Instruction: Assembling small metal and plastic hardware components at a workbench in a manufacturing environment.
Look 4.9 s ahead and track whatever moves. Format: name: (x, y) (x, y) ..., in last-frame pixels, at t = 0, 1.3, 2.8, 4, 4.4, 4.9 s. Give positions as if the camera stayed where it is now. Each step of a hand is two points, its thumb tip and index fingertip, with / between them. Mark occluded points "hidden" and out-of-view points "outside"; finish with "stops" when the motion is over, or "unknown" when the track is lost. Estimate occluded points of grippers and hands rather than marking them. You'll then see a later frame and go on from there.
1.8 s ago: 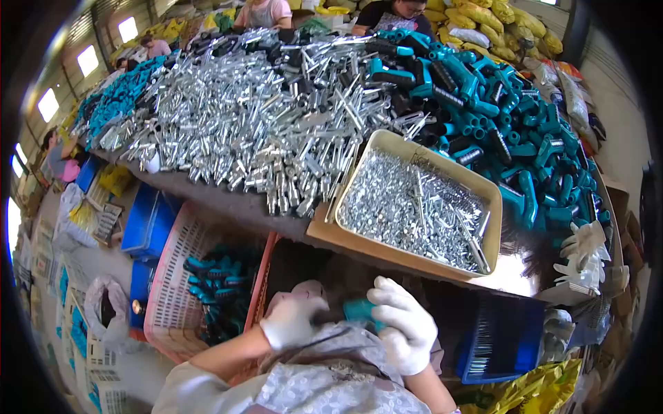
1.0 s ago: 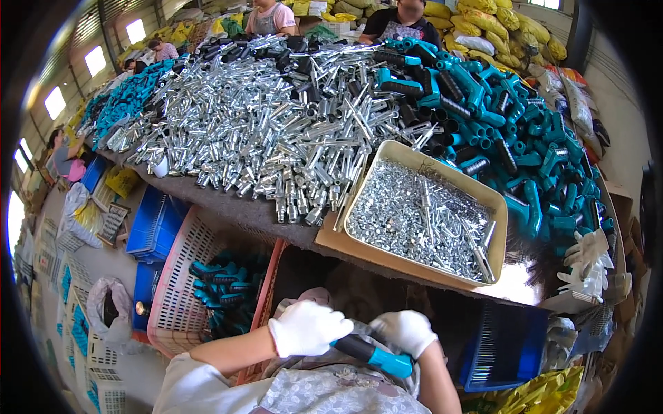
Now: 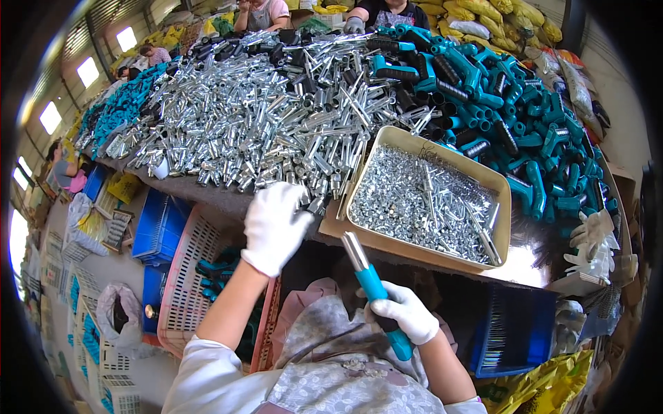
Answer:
teal pistol-grip tool with black grip: (379, 302) (410, 326) (413, 327) (421, 328) (418, 326) (381, 318)
short silver metal socket: (301, 204) (342, 296) (360, 320) (356, 310) (359, 308) (442, 280)
left hand: (310, 219)/(306, 200) (344, 301)/(346, 293) (357, 326)/(362, 307) (352, 322)/(362, 314) (354, 320)/(359, 305) (362, 342)/(386, 293)
right hand: (369, 304)/(358, 295) (364, 322)/(368, 300) (375, 336)/(370, 321) (378, 331)/(380, 311) (379, 329)/(379, 309) (409, 315)/(403, 307)

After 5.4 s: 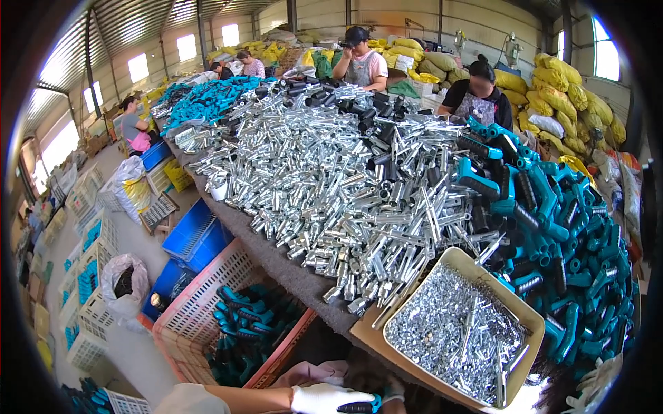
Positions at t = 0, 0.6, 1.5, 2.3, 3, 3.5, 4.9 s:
teal pistol-grip tool with black grip: (363, 405) (367, 400) (374, 400) (374, 397) (237, 346) hidden hidden
left hand: outside/(373, 398) (359, 413)/(369, 398) (372, 410)/(371, 397) (365, 408)/(373, 393) (233, 356)/(228, 350) (315, 332)/(324, 320) (328, 348)/(335, 285)
right hand: (428, 379)/(416, 377) (419, 368)/(409, 368) (385, 370)/(381, 371) (395, 377)/(392, 373) (389, 400)/(382, 397) outside/(383, 407) (420, 321)/(419, 297)

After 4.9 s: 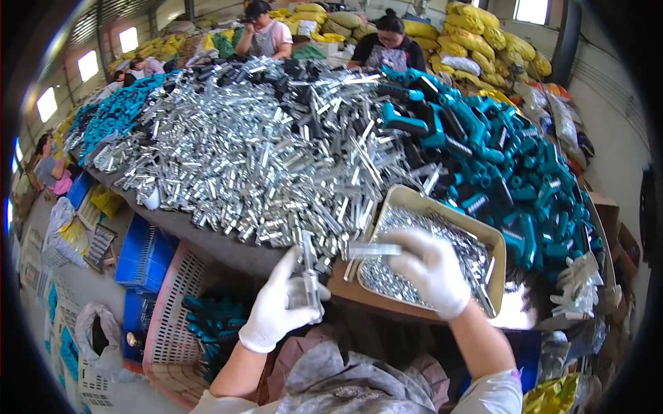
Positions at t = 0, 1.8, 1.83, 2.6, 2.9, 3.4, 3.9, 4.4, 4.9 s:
silver metal barrel tube: (310, 277) (361, 340) (360, 341) (382, 339) (381, 369) (388, 367) (393, 362) (385, 358) (389, 366)
silver metal inner cylinder: (373, 250) (383, 351) (382, 351) (409, 353) (402, 368) (407, 366) (413, 358) (406, 354) (412, 361)
teal plastic housing with slot: (514, 240) (514, 240) (514, 240) (514, 240) (514, 240) (514, 240) (514, 240) (500, 234) (505, 231)
left hand: (317, 313)/(300, 249) (361, 348)/(362, 313) (361, 347)/(362, 313) (375, 342)/(371, 311) (378, 380)/(390, 356) (384, 377)/(391, 360) (392, 372)/(395, 355) (385, 368)/(385, 351) (389, 376)/(390, 358)
right hand: (396, 258)/(387, 236) (425, 240)/(437, 232) (421, 238)/(435, 231) (417, 360)/(407, 350) (401, 372)/(397, 357) (542, 297)/(542, 293) (521, 243)/(520, 240) (500, 247)/(499, 249) (502, 242)/(509, 242)

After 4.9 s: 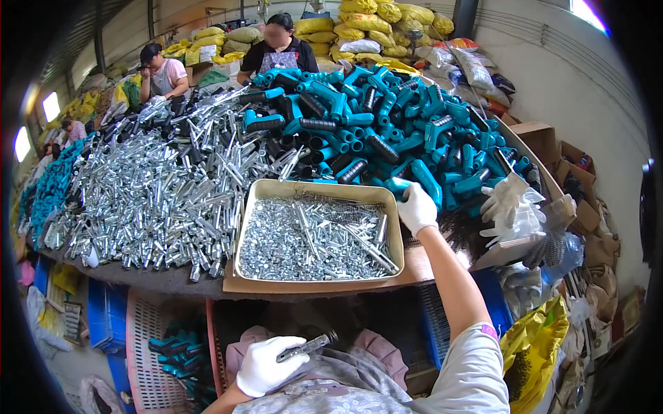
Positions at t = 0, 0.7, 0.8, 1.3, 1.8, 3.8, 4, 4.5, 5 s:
silver metal barrel tube: (302, 349) (284, 336) (280, 336) (286, 362) (285, 346) (313, 352) (309, 351) (303, 336) (256, 337)
silver metal inner cylinder: (324, 339) (305, 323) (300, 323) (304, 329) (309, 336) (332, 346) (330, 346) (319, 319) (269, 319)
dark coil spring: (333, 336) (314, 317) (311, 316) (314, 325) (318, 333) (343, 343) (341, 342) (326, 310) (274, 310)
teal plastic housing with slot: (399, 186) (356, 259) (346, 293) (324, 354) (374, 246) (364, 250) stops
thin metal needle rod: hidden hidden hidden hidden hidden hidden hidden (334, 345) (299, 354)
left hand: (306, 358)/(300, 342) (290, 347)/(281, 330) (289, 347)/(280, 328) (302, 371)/(297, 344) (287, 355)/(282, 338) (316, 363)/(312, 347) (314, 361)/(309, 346) (310, 356)/(299, 329) (262, 352)/(255, 331)
right hand: (399, 198)/(407, 195) (386, 243)/(390, 238) (384, 273)/(385, 266) (331, 359)/(333, 343) (381, 264)/(385, 242) (424, 267)/(428, 255) (439, 275)/(444, 267) (345, 345)/(344, 337) (302, 361)/(296, 350)

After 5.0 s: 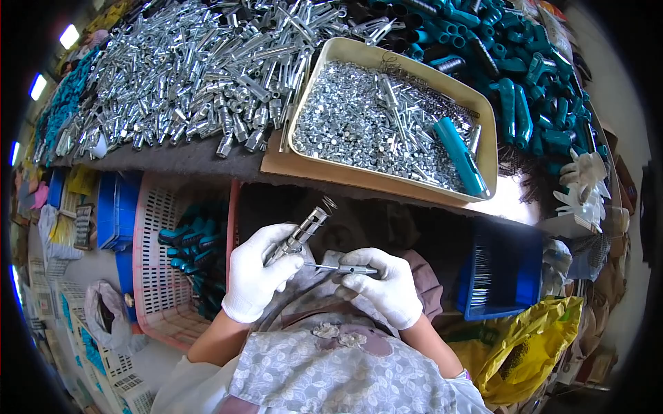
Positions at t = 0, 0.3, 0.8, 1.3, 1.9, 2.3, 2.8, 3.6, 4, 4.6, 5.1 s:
silver metal barrel tube: (295, 239) (304, 247) (317, 277) (314, 281) (326, 297) (324, 279) (325, 272) (328, 253) (331, 253) (322, 243) (324, 284)
silver metal inner cylinder: (317, 216) (332, 229) (349, 271) (349, 275) (360, 291) (358, 274) (359, 270) (363, 242) (364, 243) (358, 232) hidden
dark coil spring: (327, 205) (344, 218) (365, 268) (365, 272) (377, 289) (374, 271) (373, 268) (379, 237) (378, 239) (372, 226) hidden
teal plastic housing with slot: (460, 156) (460, 156) (460, 156) (460, 156) (460, 156) (460, 156) (460, 156) (460, 156) (453, 151) (415, 248) (372, 281)
thin metal needle rod: (344, 268) (349, 265) (402, 265) (392, 269) (400, 287) (400, 266) (380, 266) hidden hidden hidden hidden
left hand: (300, 260)/(295, 230) (308, 266)/(302, 236) (320, 289)/(320, 263) (320, 293)/(320, 268) (329, 310)/(331, 286) (329, 294)/(330, 269) (328, 288)/(332, 265) (331, 268)/(330, 239) (333, 268)/(333, 243) (328, 262)/(325, 234) (346, 303)/(352, 262)
right hand: (346, 279)/(341, 262) (362, 268)/(361, 259) (402, 273)/(402, 263) (387, 280)/(388, 267) (395, 295)/(392, 283) (394, 276)/(393, 264) (363, 280)/(374, 257) (460, 206)/(459, 187) (456, 172)/(474, 164) (422, 275)/(422, 239) (376, 285)/(368, 266)

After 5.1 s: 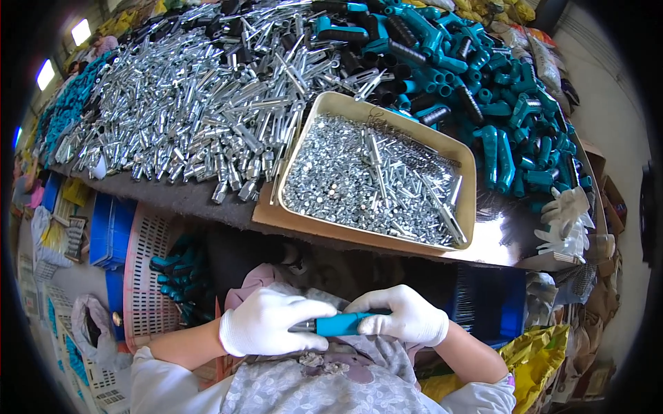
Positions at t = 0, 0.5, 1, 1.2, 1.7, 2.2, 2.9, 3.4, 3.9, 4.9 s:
silver metal barrel tube: (308, 326) (308, 331) (359, 298) (359, 294) (355, 294) (351, 294) (350, 302) (346, 306) (345, 301) hidden
teal plastic housing with slot: (352, 324) (347, 329) (359, 297) (358, 293) (334, 299) (346, 294) (351, 300) (347, 306) (345, 300) hidden
small silver pin: hidden hidden hidden hidden hidden (365, 291) (374, 334) (371, 334) (412, 302) hidden
left hand: (327, 343)/(333, 308) (336, 352)/(343, 317) (351, 320)/(359, 282) (352, 316)/(358, 277) (339, 316)/(346, 283) (339, 315)/(345, 281) (334, 321)/(343, 282) (328, 333)/(341, 290) (324, 326)/(337, 282) (335, 324)/(342, 300)
right hand: (356, 328)/(349, 310) (353, 335)/(343, 305) (413, 187)/(417, 187) (418, 180)/(419, 182) (359, 299)/(354, 292) (377, 293)/(377, 285) (380, 334)/(378, 289) (371, 336)/(363, 301) (408, 315)/(410, 304) (366, 307)/(367, 299)

